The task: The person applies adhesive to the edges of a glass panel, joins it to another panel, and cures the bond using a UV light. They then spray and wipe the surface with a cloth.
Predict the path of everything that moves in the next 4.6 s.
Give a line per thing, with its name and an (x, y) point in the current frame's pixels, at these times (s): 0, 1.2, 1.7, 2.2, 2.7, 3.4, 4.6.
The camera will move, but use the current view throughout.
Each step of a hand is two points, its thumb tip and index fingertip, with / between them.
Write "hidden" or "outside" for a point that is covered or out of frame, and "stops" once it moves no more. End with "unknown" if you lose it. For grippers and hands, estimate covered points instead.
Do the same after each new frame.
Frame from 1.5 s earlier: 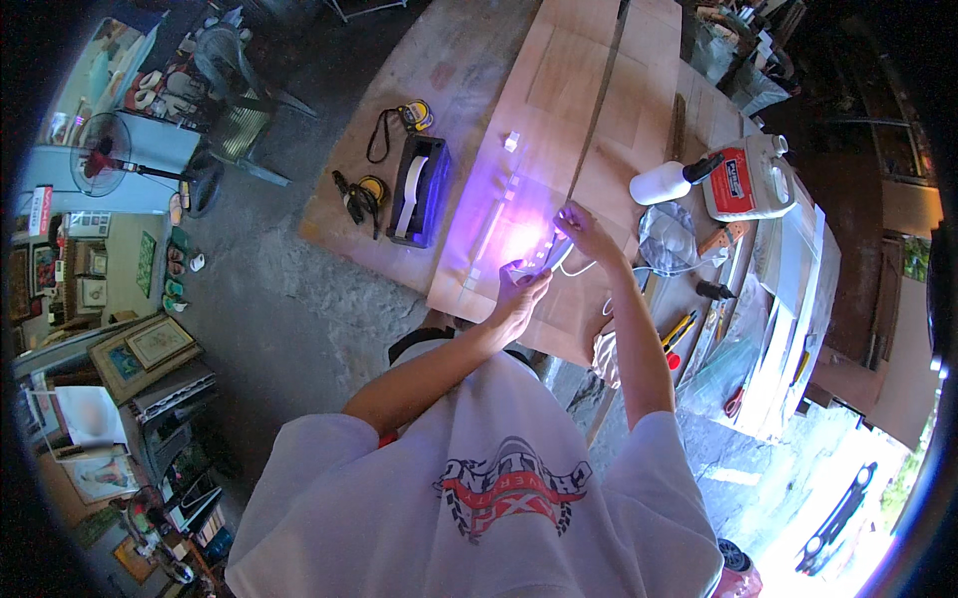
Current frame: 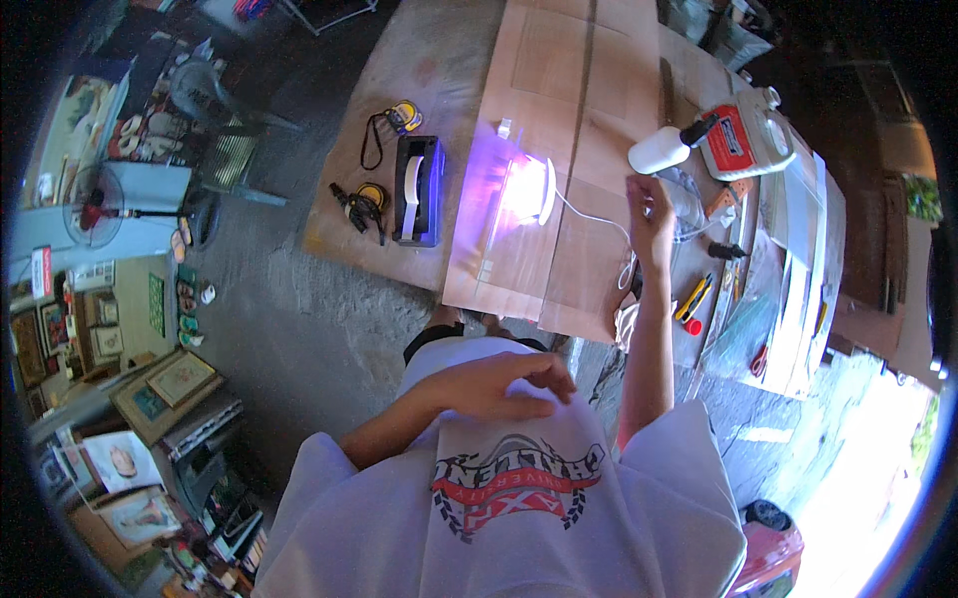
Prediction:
left hand: (551, 409)/(566, 390) (360, 394)/(379, 371) (346, 356)/(361, 335) (369, 307)/(368, 297) (329, 265)/(325, 258) (324, 213)/(330, 219) (322, 213)/(329, 223)
right hand: (631, 187)/(631, 183) outside outside (451, 376)/(455, 373) (479, 346)/(482, 350) (413, 334)/(443, 351) (393, 338)/(426, 357)

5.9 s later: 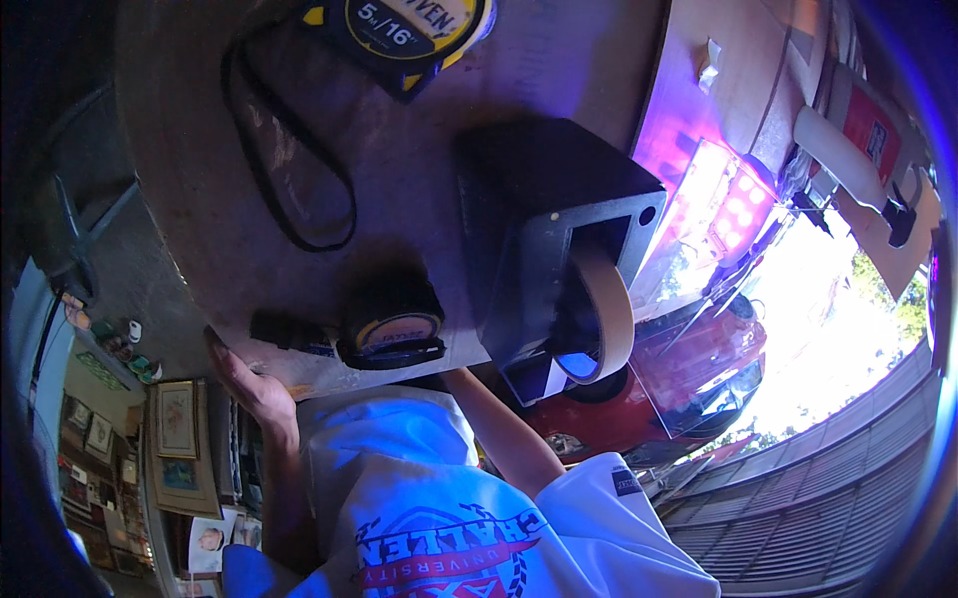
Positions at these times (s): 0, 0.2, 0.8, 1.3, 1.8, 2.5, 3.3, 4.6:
left hand: (218, 350)/(210, 323) (217, 350)/(207, 322) (212, 360)/(186, 339) (638, 423)/(636, 346) (674, 251)/(661, 181) (634, 290)/(619, 237) (613, 336)/(606, 297) (545, 382)/(542, 373)
right hand: (407, 339)/(415, 319) (405, 335)/(413, 315) (408, 327)/(415, 310) (476, 334)/(470, 327) (507, 335)/(498, 332) (526, 337)/(520, 330) (530, 332)/(527, 323) (530, 325)/(528, 319)

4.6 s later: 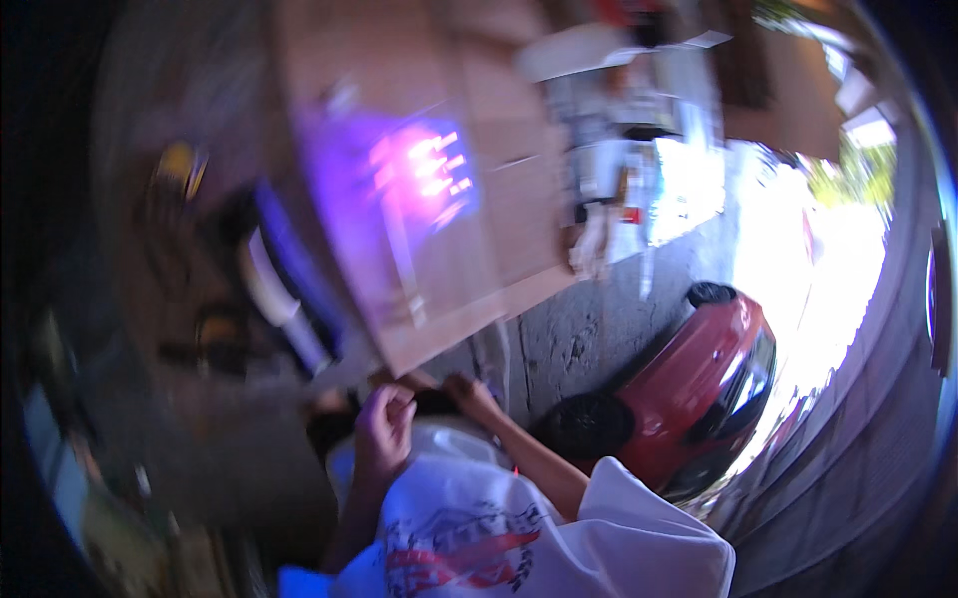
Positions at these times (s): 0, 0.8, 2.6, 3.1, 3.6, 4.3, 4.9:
beige cloth: (590, 239) (590, 239) (590, 239) (590, 239) (590, 239) (585, 231) (610, 176)
left hand: (411, 404)/(406, 398) (359, 436)/(353, 428) outside (455, 559)/(448, 540) (526, 429)/(524, 411) (338, 410)/(333, 404) (380, 414)/(373, 410)

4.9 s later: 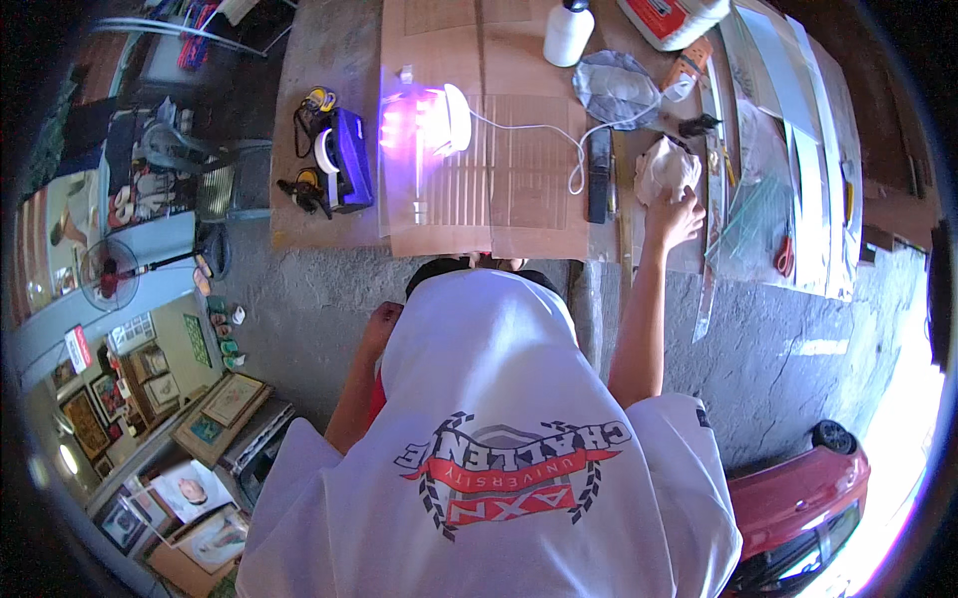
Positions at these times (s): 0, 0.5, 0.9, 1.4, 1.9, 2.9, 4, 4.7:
white UV lamp: (446, 120) (446, 120) (446, 120) (446, 120) (446, 120) (446, 120) (455, 116) (455, 156)
left hand: (399, 308)/(400, 308) (362, 225)/(366, 218) (391, 179)/(389, 169) (391, 180)/(389, 171) (393, 180)/(390, 171) (332, 245)/(335, 249) (325, 238)/(342, 243) (322, 238)/(337, 244)
right hand: (667, 186)/(686, 189) (566, 190)/(569, 181) (527, 224)/(530, 204) (524, 227)/(530, 209) (524, 227)/(530, 208) (552, 282)/(556, 280) (464, 125)/(453, 86) (463, 156)/(467, 135)

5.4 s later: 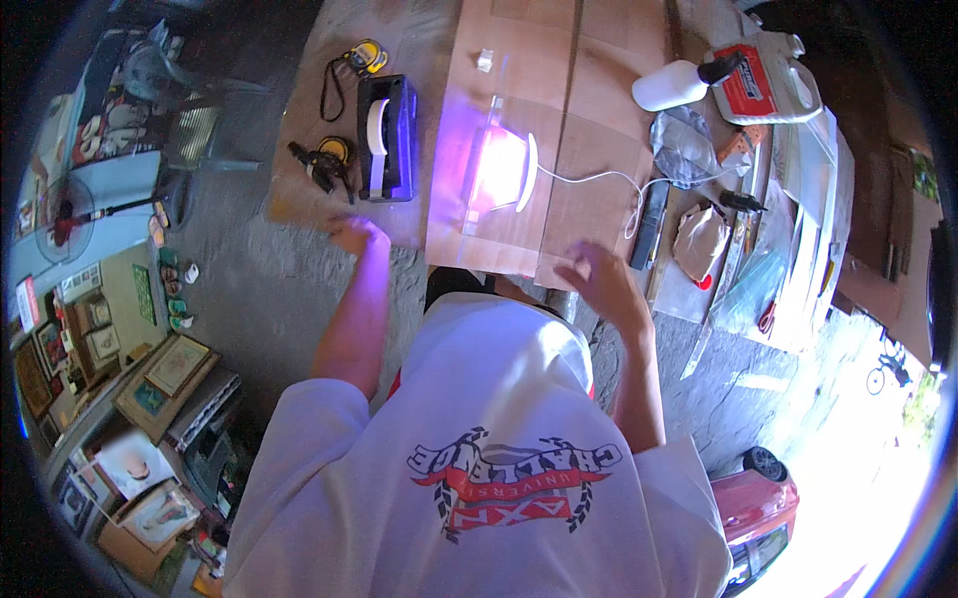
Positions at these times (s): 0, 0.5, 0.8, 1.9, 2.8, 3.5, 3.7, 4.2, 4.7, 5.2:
left hand: (327, 219)/(332, 227) (326, 203)/(327, 214) (328, 191)/(328, 201) (323, 220)/(326, 227) (324, 221)/(337, 230) (333, 241)/(351, 222) (338, 277)/(342, 275) (266, 309)/(265, 300) (279, 269)/(285, 259) (263, 275)/(266, 274)
right hand: (558, 267)/(573, 253) (545, 429)/(537, 456) (529, 406)/(511, 409) (545, 391)/(537, 397) (562, 387)/(555, 397) (583, 372)/(586, 383) (532, 358)/(551, 359) (295, 351)/(312, 343) (596, 301)/(597, 295) (690, 234)/(696, 233)

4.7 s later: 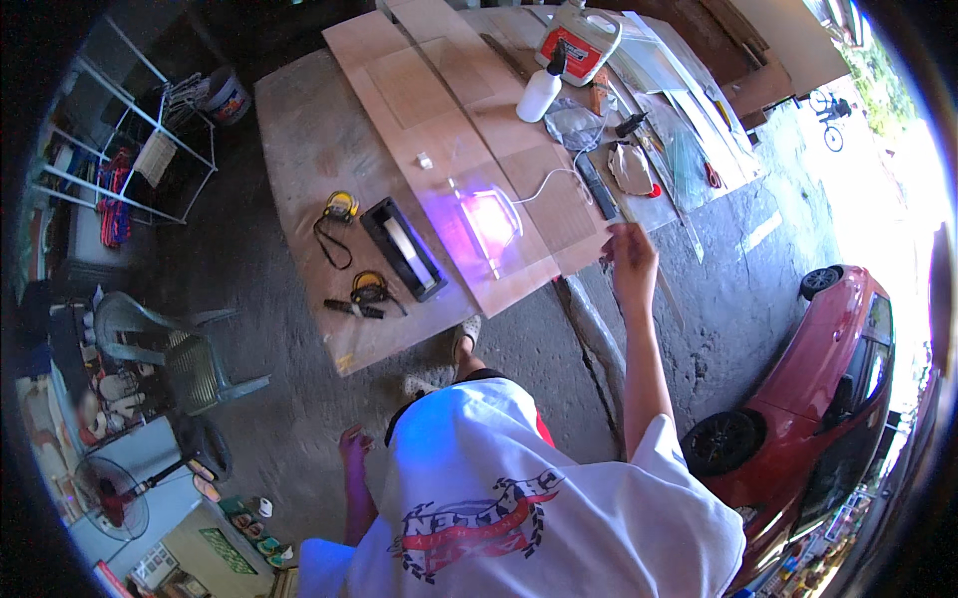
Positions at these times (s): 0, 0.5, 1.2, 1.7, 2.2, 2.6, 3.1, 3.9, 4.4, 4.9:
beige cloth: (632, 167) (626, 162) (666, 145) (401, 270) (267, 316) (139, 290) (327, 117) (306, 88) (305, 111) (284, 121)
white spray bottle with black trigger: (540, 93) (540, 93) (540, 93) (540, 93) (540, 93) (540, 93) (540, 93) (542, 96) (376, 107) (367, 128)
left hand: (359, 434)/(357, 424) (351, 443)/(351, 442) (311, 456)/(307, 449) (221, 342)/(236, 321) (246, 300)/(260, 312) (121, 313)/(126, 299) (322, 107)/(333, 114) (331, 81)/(327, 90) (333, 104)/(327, 120) (307, 105)/(304, 119)
right hand: (610, 232)/(607, 230) (620, 174)/(623, 170) (676, 143)/(688, 149) (480, 285)/(456, 239) (296, 318)/(297, 304) (176, 319)/(208, 304) (378, 77)/(398, 83) (557, 74)/(572, 81) (423, 75)/(438, 80) (407, 92)/(409, 99)

